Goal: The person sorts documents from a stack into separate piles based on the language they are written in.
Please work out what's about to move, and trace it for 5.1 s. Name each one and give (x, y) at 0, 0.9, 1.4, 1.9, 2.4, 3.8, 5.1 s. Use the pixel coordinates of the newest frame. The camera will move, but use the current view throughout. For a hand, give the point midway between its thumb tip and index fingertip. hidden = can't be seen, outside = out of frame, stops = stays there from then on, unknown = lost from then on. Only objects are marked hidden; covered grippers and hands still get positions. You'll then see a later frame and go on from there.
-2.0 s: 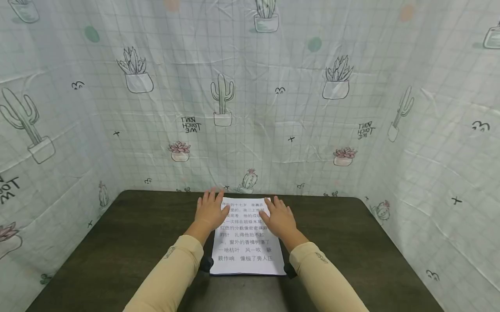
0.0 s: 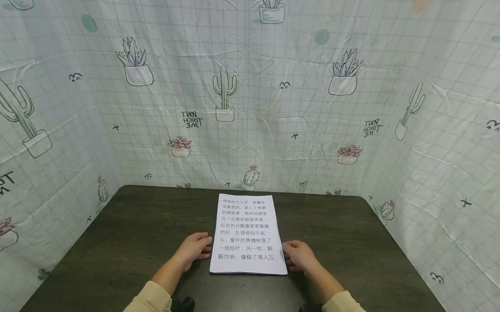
sheet with large Chinese text: (247, 231) (247, 232) (247, 229) (248, 223) (256, 214) (301, 214) (322, 229)
left hand: (218, 235) (225, 245) (224, 242) (227, 236) (235, 228) (279, 225) (304, 241)
right hand: (292, 245) (288, 253) (287, 252) (289, 247) (298, 238) (346, 236) (374, 245)

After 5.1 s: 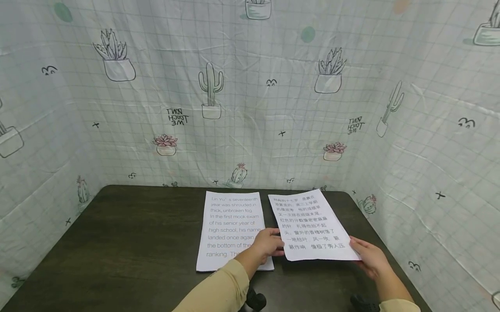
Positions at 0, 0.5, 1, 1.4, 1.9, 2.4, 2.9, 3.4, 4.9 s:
left hand: (290, 236) (291, 237) (292, 238) (288, 234) (257, 224) (221, 224) (208, 226) (210, 235) (214, 230)
right hand: (357, 238) (358, 240) (360, 241) (357, 232) (327, 224) (293, 225) (277, 227) (273, 232) (275, 232)

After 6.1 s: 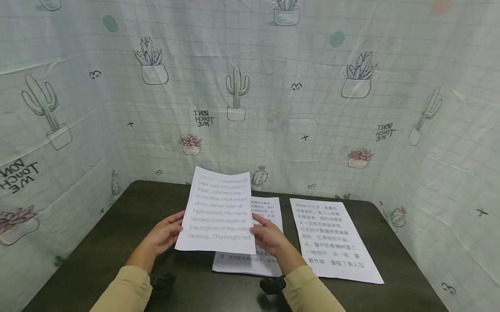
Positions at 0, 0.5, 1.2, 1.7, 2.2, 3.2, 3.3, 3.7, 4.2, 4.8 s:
white sheet with English text: (219, 211) (195, 214) (178, 217) (177, 220) stops
left hand: (194, 219) (171, 222) (155, 225) (150, 224) (147, 222) (186, 218) (195, 219) (219, 222) (227, 225) (224, 227)
right hand: (258, 221) (235, 224) (218, 227) (214, 229) (213, 229) (238, 225) (243, 226) (264, 228) (292, 228) (300, 236)

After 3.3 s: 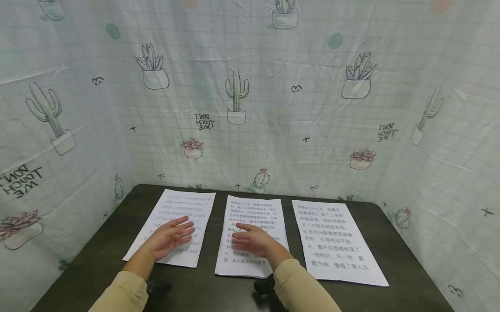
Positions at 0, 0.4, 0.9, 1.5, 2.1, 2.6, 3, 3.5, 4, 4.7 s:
sheet with small, dense Chinese text: (253, 235) (253, 235) (253, 235) (253, 235) (254, 235) (253, 234) (254, 234) (253, 232) (255, 230) (266, 219)
left hand: (197, 222) (220, 225) (228, 228) (226, 230) (231, 235) (233, 236) (231, 237) (231, 236) (233, 234) (243, 227)
right hand: (245, 229) (266, 231) (295, 230) (303, 238) (296, 240) (292, 239) (292, 239) (292, 240) (293, 239) (306, 231)

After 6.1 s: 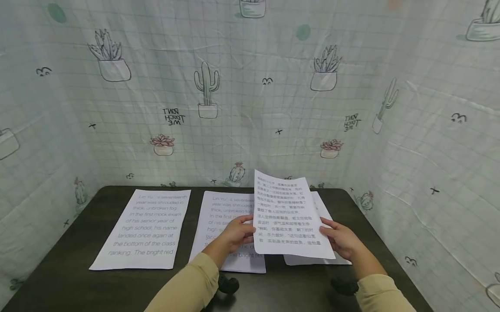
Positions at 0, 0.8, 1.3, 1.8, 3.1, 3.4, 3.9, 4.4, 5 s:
sheet with small, dense Chinese text: (288, 215) (306, 223) (309, 224) (308, 228) stops
left hand: (264, 222) (283, 230) (287, 232) (286, 232) (277, 228) (263, 222) (237, 217) (208, 217) (200, 229)
right hand: (326, 222) (344, 228) (349, 227) (350, 226) (339, 218) (325, 216) (307, 218) (288, 219) (278, 227)

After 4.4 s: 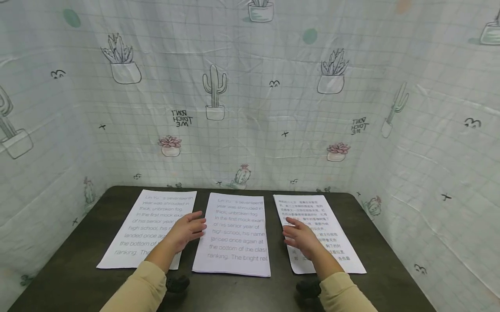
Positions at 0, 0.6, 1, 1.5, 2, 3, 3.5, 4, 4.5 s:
pale lavender-white sheet with English text: (234, 232) (234, 232) (234, 232) (236, 234) (237, 232) (240, 223) (238, 218) (222, 215) (198, 215)
left hand: (213, 218) (205, 230) (205, 237) (212, 242) (213, 243) (217, 237) (214, 233) (198, 230) (173, 232)
right hand: (294, 222) (283, 231) (281, 237) (280, 241) (279, 243) (281, 239) (278, 234) (263, 229) (240, 228)

